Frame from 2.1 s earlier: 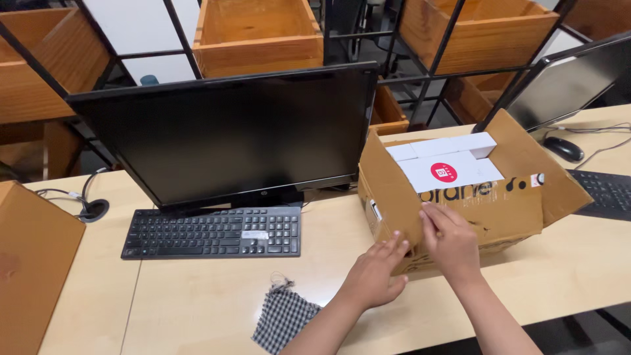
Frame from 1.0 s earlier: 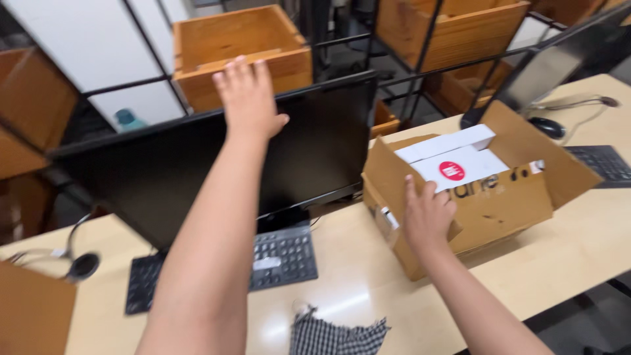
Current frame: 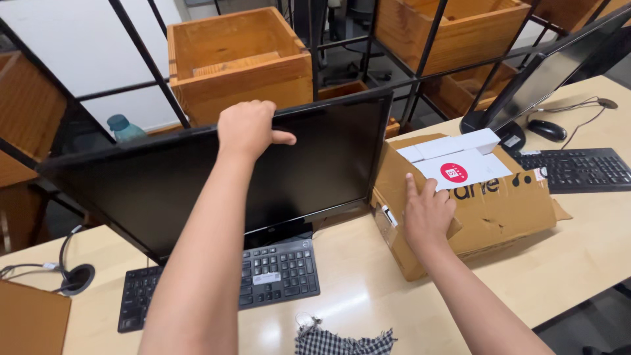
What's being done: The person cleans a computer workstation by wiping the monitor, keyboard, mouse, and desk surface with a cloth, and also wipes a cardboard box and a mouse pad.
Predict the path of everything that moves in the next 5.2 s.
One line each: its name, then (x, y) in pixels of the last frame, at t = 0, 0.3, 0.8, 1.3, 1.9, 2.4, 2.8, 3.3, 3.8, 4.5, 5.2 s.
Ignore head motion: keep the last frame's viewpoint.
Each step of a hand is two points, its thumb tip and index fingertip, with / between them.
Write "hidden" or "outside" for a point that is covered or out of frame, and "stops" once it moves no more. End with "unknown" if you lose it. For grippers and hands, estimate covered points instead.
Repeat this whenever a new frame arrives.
black-and-white checkered cloth: (340, 343) (340, 343) (358, 345) (390, 312) (353, 313) (335, 243) (327, 238) (273, 262) (175, 287) (158, 288) (242, 282)
black keyboard with white sticker: (242, 279) (242, 279) (242, 279) (242, 279) (242, 279) (242, 279) (242, 279) (242, 279) (242, 279) (221, 276) (239, 295)
open cardboard box holding white cartons: (463, 202) (444, 198) stops
left hand: (291, 143)/(260, 124) (276, 142)/(242, 127) (270, 139)/(232, 100) (207, 344)/(175, 326) outside outside outside outside outside (139, 334)/(126, 326) (158, 342)/(156, 327)
right hand: (408, 214)/(409, 178) (398, 215)/(394, 185) outside/(354, 341) (376, 309)/(384, 285) (350, 316)/(354, 288) (331, 247)/(335, 225) (324, 247)/(323, 228) (278, 281)/(273, 265) (193, 292)/(192, 267) (200, 289)/(202, 265) (278, 290)/(286, 267)

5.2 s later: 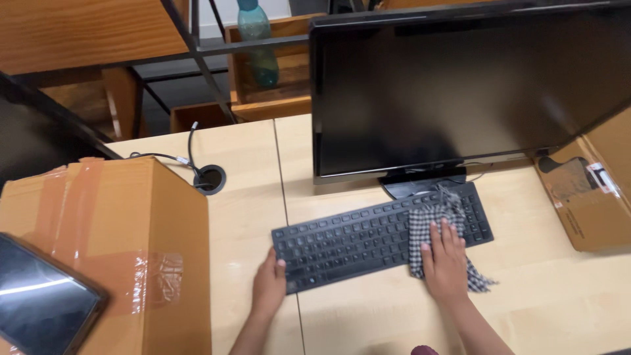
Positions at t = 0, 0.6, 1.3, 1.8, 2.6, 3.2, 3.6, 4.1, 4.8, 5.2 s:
black-and-white checkered cloth: (441, 237) (470, 236) (391, 277) (355, 266) (362, 204) (307, 219) (404, 206) (464, 203) (418, 183) (472, 30)
black monitor with round base: (458, 89) (458, 89) (458, 89) (458, 89) (458, 89) (458, 89) (458, 89) (458, 89) (458, 89) (480, 106)
black keyboard with white sticker: (380, 240) (384, 256) (425, 273) (429, 268) stops
left hand: (280, 260)/(274, 245) (295, 284)/(293, 267) (308, 279)/(309, 269) (288, 274)/(274, 259) (280, 278)/(263, 258) (271, 273)/(250, 257) (282, 277)/(262, 258) (315, 260)/(296, 239) (389, 85)/(372, 35) (376, 65)/(366, 37)
right hand: (425, 246)/(434, 224) (484, 220)/(498, 220) (370, 273)/(375, 248) (337, 264)/(334, 239) (330, 181)/(344, 162) (280, 226)/(269, 210) (391, 206)/(374, 192) (458, 204)/(472, 183) (437, 164)/(421, 153) (399, 21)/outside

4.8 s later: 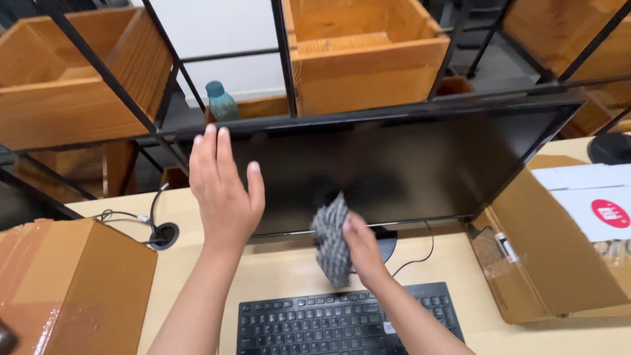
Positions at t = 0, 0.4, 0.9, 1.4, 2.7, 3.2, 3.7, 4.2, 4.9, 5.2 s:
black-and-white checkered cloth: (332, 240) (294, 129) (313, 136) (409, 130) (341, 148) (308, 204) (412, 147) (405, 209) (478, 144) (423, 213)
black monitor with round base: (370, 168) (380, 168) (381, 168) (366, 174) (378, 172) (389, 169) (369, 174) (372, 172) (363, 176) (369, 173)
left hand: (254, 166)/(227, 134) (249, 150)/(244, 129) (231, 152)/(214, 127) (232, 137)/(213, 122) (237, 130)/(227, 126) (244, 134)/(221, 126) (247, 139)/(220, 124) (247, 142)/(220, 127) (245, 144)/(217, 126) (252, 151)/(217, 126)
right hand: (346, 222)/(337, 211) (224, 130)/(219, 102) (241, 136)/(264, 133) (338, 120)/(357, 119) (296, 161)/(294, 129) (305, 230)/(280, 222) (366, 165)/(366, 137) (390, 233)/(377, 219) (486, 127)/(531, 115) (455, 191)/(475, 199)

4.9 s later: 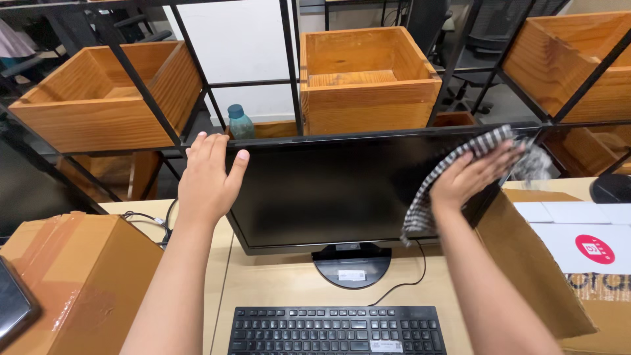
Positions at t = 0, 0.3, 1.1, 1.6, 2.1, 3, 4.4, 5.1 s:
black-and-white checkered cloth: (463, 168) (420, 233) (408, 245) (392, 249) (374, 257) (404, 247) (365, 264) (376, 257)
black monitor with round base: (360, 192) (366, 190) (351, 186) (328, 185) (309, 182) stops
left hand: (245, 153)/(224, 137) (250, 159)/(224, 137) (232, 168)/(217, 143) (193, 164)/(178, 142) (169, 164)/(148, 151) (170, 167)/(154, 142) (165, 169)/(146, 145) (171, 167)/(153, 142)
right hand: (470, 152)/(512, 143) (451, 213)/(472, 224) (420, 222)/(428, 213) (402, 231)/(398, 228) (384, 243)/(385, 234) (396, 241)/(411, 233) (358, 278)/(354, 257) (371, 275)/(362, 255)

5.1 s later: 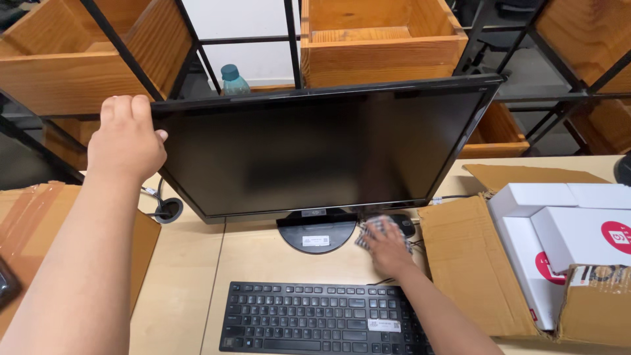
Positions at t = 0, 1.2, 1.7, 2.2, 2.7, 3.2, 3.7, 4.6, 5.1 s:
black-and-white checkered cloth: (380, 232) (367, 229) (396, 104) (285, 106) (223, 115) (218, 111) (218, 130) (211, 354) outside
black monitor with round base: (315, 153) (317, 152) (318, 157) (312, 158) (294, 163) (293, 169) (297, 164) (275, 178) (275, 178)
black wired mouse: (402, 227) (403, 221) (389, 231) stops
left hand: (163, 135)/(141, 105) (165, 134)/(141, 100) (179, 139)/(155, 103) (176, 143)/(152, 89) (160, 148)/(161, 94) (163, 153)/(166, 99) (155, 165)/(163, 119) (84, 341)/(103, 301) outside
right hand: (374, 249)/(365, 229) (381, 237)/(369, 211) (332, 104)/(341, 82) (246, 117)/(225, 91) (195, 122)/(172, 102) (202, 133)/(174, 104) (220, 185)/(194, 163) outside/(195, 341) outside/(201, 354)

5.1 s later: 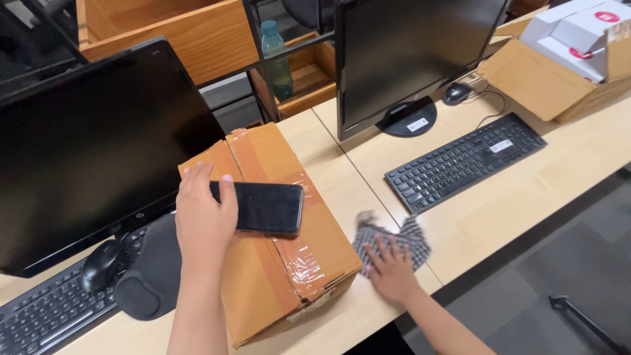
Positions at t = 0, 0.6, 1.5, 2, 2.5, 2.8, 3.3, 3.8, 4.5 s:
black-and-white checkered cloth: (392, 245) (351, 215) (316, 153) (299, 142) (333, 181) (357, 213) (395, 261) (352, 170) (338, 185)
left hand: (225, 177)/(209, 164) (256, 197)/(228, 185) (246, 167)/(216, 159) (245, 161)/(218, 156) (245, 154)/(218, 149) (250, 148)/(218, 138) (261, 210)/(220, 184) (235, 239)/(219, 180) (242, 247)/(229, 200)
right hand: (369, 267)/(367, 243) (339, 246)/(332, 226) (302, 170)/(304, 154) (287, 158)/(284, 143) (317, 200)/(316, 182) (341, 238)/(340, 215) (379, 289)/(369, 270) (365, 203)/(359, 175) (354, 197)/(338, 175)

